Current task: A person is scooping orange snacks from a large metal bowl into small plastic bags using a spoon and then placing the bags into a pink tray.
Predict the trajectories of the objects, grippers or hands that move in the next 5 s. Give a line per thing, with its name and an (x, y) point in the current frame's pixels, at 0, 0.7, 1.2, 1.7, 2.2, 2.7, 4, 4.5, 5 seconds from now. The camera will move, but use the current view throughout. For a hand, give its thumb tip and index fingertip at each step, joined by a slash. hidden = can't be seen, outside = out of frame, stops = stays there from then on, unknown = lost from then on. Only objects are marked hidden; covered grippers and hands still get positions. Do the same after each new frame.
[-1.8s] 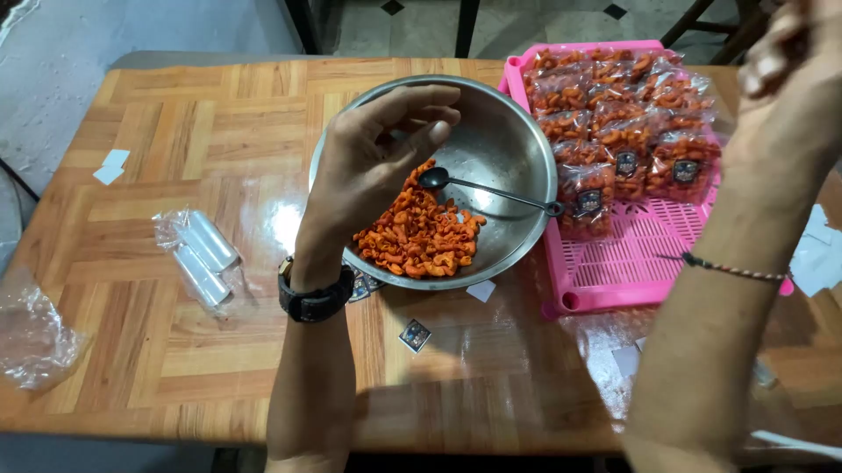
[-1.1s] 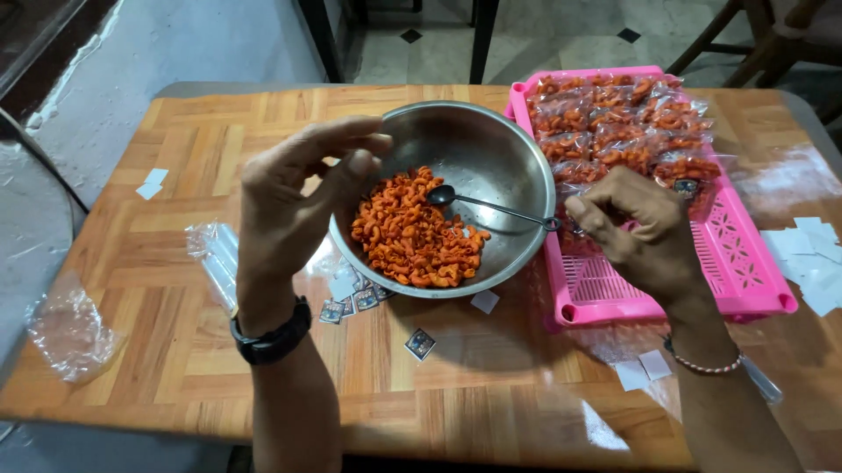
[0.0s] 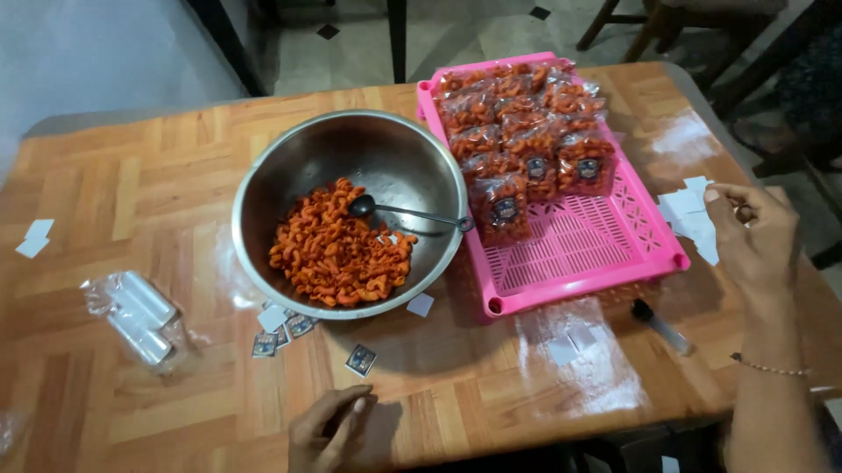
small clear plastic bag: hidden hidden hidden hidden hidden hidden (126, 354) (103, 307) (207, 234)
pack of rolled clear plastic bags: (138, 317) (126, 296) (149, 292) (148, 296) (151, 295) (149, 290) (154, 325) stops
left hand: (364, 404)/(371, 392) (172, 304)/(139, 291) (187, 315)/(129, 298) (170, 350)/(139, 314) (169, 344)/(161, 325) (163, 335)/(159, 341) (72, 354)/(76, 359) (47, 306)/(42, 329) (165, 203)/(170, 222)
right hand: (714, 194)/(712, 189) (505, 231)/(503, 214) (485, 233)/(483, 216) (466, 249)/(465, 237) (461, 262)/(460, 249) (457, 265)/(449, 258) (438, 267)/(438, 262) (439, 258)/(441, 252) (423, 251)/(420, 237)

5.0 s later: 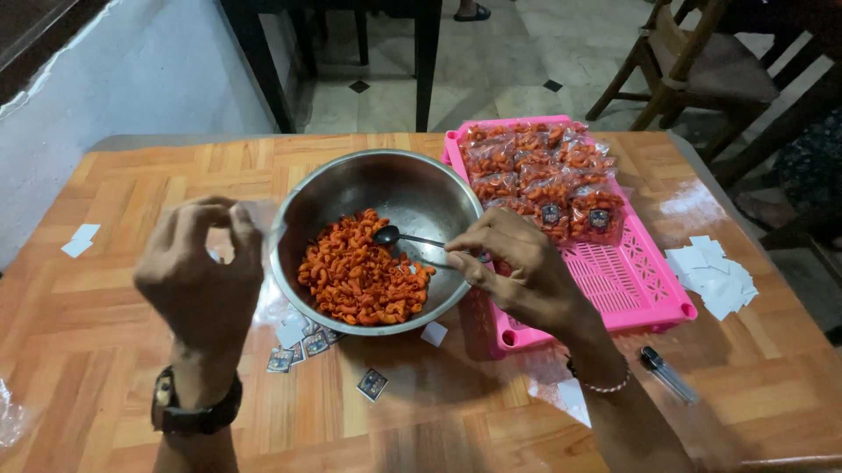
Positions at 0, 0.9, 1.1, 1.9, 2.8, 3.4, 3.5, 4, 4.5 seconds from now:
small clear plastic bag: (258, 234) (411, 236) (416, 225) (419, 234) (437, 203) (463, 214) (462, 214) (466, 220) (469, 260)
left hand: (227, 203)/(230, 219) (418, 186)/(416, 194) (403, 182)/(396, 193) (404, 197)/(398, 215) (380, 178)/(378, 196) (408, 204)/(416, 194) (409, 209)/(417, 197) (417, 206)/(418, 212) (484, 242)/(459, 164)
right hand: (450, 264)/(448, 253) (418, 217)/(415, 207) (438, 207)/(434, 188) (413, 223)/(407, 195) (499, 181)/(497, 184) (559, 144)/(535, 161) (559, 144)/(537, 153) (551, 146)/(540, 154) (496, 187)/(506, 209)

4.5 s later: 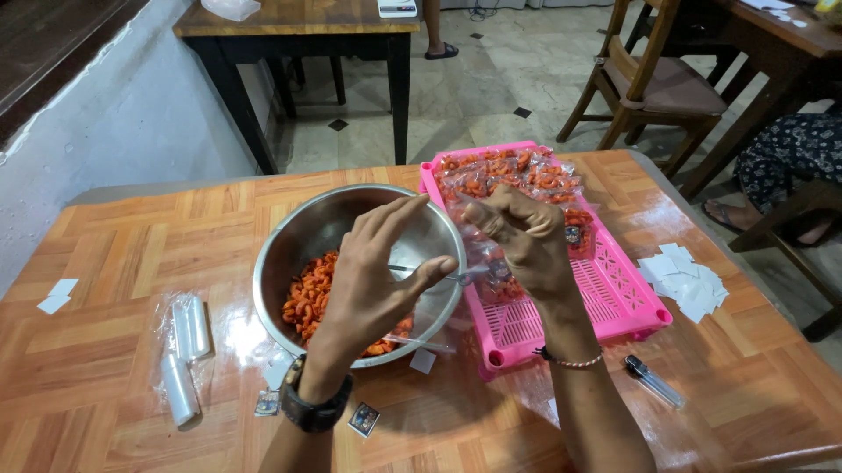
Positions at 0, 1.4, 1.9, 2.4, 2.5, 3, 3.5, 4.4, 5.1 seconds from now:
small clear plastic bag: (445, 282) (462, 238) (452, 226) (434, 224) (433, 226) (440, 230) (438, 299) (407, 295) (404, 299)
left hand: (455, 264)/(427, 194) (432, 259)/(436, 245) (401, 239)/(403, 230) (375, 212)/(383, 215) (373, 212)/(379, 216) (379, 215)/(388, 223) (418, 247)/(395, 197) (436, 248)/(422, 245) (438, 248)/(419, 242)
right hand: (464, 212)/(475, 232) (514, 168)/(501, 190) (531, 164)/(516, 173) (509, 170)/(495, 176) (509, 171)/(498, 178) (517, 169)/(502, 191) (495, 200)/(488, 236) (502, 197)/(470, 221) (441, 236)/(437, 237)

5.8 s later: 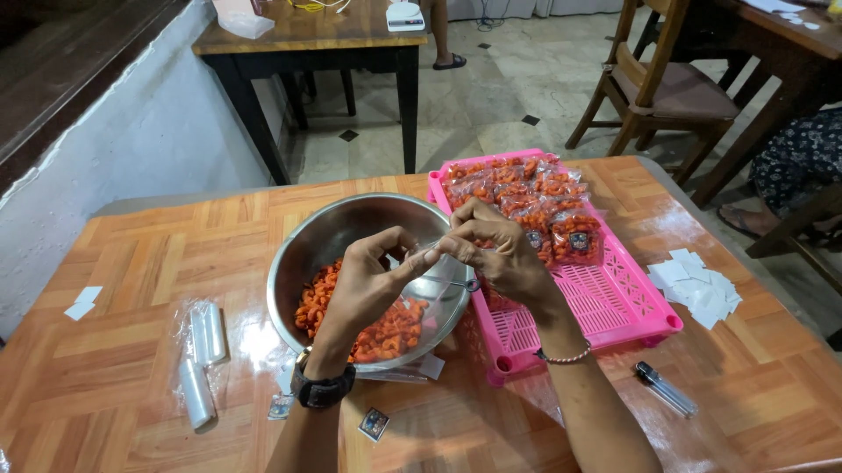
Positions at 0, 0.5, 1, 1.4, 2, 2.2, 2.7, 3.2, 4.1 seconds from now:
small clear plastic bag: (408, 315) (406, 310) (396, 359) (393, 369) (411, 339) (411, 340) (421, 339) (427, 345) (439, 351)
left hand: (437, 253)/(425, 260) (433, 257)/(416, 257) (424, 305)/(409, 301) (427, 321)/(422, 277) (421, 328)/(415, 322) (419, 331)/(412, 324) (409, 331)/(398, 329) (424, 344)/(413, 336) (436, 367)/(430, 356)
right hand: (440, 242)/(439, 254) (442, 249)/(446, 265) (436, 312)/(446, 327) (429, 333)/(439, 339) (424, 315)/(434, 314) (429, 304)/(435, 314) (445, 317)/(446, 331) (451, 340)/(443, 344) (467, 339)/(418, 339)

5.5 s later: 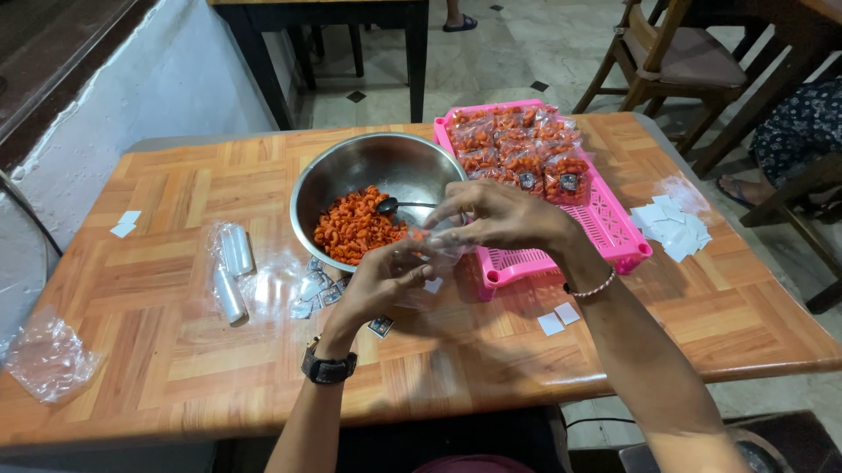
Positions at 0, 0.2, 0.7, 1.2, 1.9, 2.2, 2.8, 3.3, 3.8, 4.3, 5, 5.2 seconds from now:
black long-handled spoon: (418, 204) (418, 204) (418, 204) (418, 204) (417, 206) (415, 208) (423, 191) (422, 197) (414, 212) (411, 216) (409, 227) (406, 227)
small clear plastic bag: (428, 265) (428, 266) (426, 271) (421, 263) (377, 258) (374, 258) (372, 257) (372, 257) (372, 257) (373, 255) (357, 205) (358, 206)
left hand: (438, 273)/(444, 254) (437, 275)/(440, 261) (435, 268)/(434, 268) (422, 262)/(424, 254) (384, 260)/(387, 252) (379, 257)/(384, 251) (377, 257)/(380, 251) (377, 257)/(379, 252) (378, 257)/(379, 251) (379, 256)/(380, 252) (364, 214)/(364, 209) (368, 218)/(366, 212)
right hand: (439, 239)/(429, 234) (443, 248)/(441, 239) (442, 262)/(447, 252) (441, 191)/(438, 201) (428, 220)/(431, 210) (428, 215)/(431, 218) (440, 194)/(432, 187) (431, 197)/(431, 189) (427, 205)/(430, 203) (423, 221)/(426, 219) (414, 215)/(423, 216) (407, 218)/(416, 222)

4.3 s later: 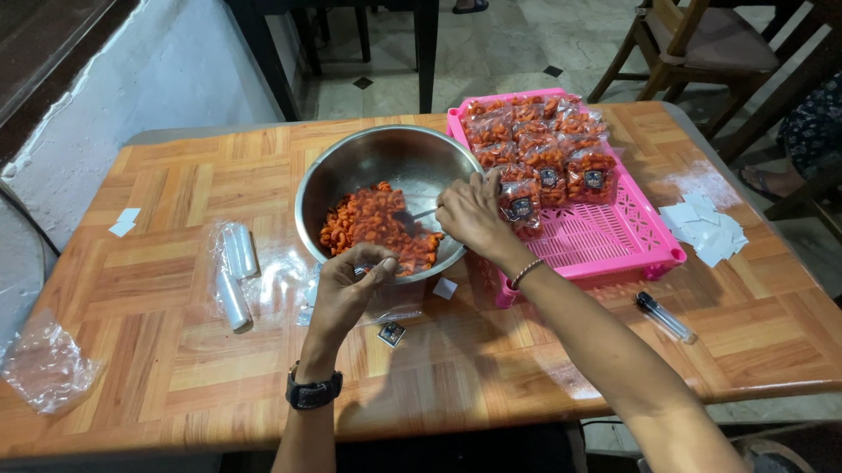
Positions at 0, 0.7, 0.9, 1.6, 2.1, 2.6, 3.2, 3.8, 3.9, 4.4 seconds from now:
black long-handled spoon: (426, 213) (424, 225) (421, 226) (423, 227) (425, 217) (441, 180) (442, 198) (442, 213) stops
small clear plastic bag: (388, 260) (371, 205) (372, 206) (375, 210) (369, 210) (382, 215) (389, 214) (392, 221) (398, 225) (416, 245)
left hand: (394, 261)/(396, 256) (378, 215)/(378, 210) (383, 220)/(380, 213) (382, 218)/(375, 214) (379, 215)/(373, 213) (388, 221)/(382, 217) (399, 221)/(395, 223) (402, 227)/(402, 223) (409, 234)/(409, 229) (402, 213)/(413, 195)
right hand: (439, 219)/(441, 216) (430, 213)/(439, 213) (423, 216)/(431, 220) (431, 215)/(440, 231) (444, 208)/(445, 222) (470, 175)/(478, 199) (458, 198)/(453, 203) (419, 175)/(416, 159) (416, 169)/(411, 161) (419, 184)/(423, 198)

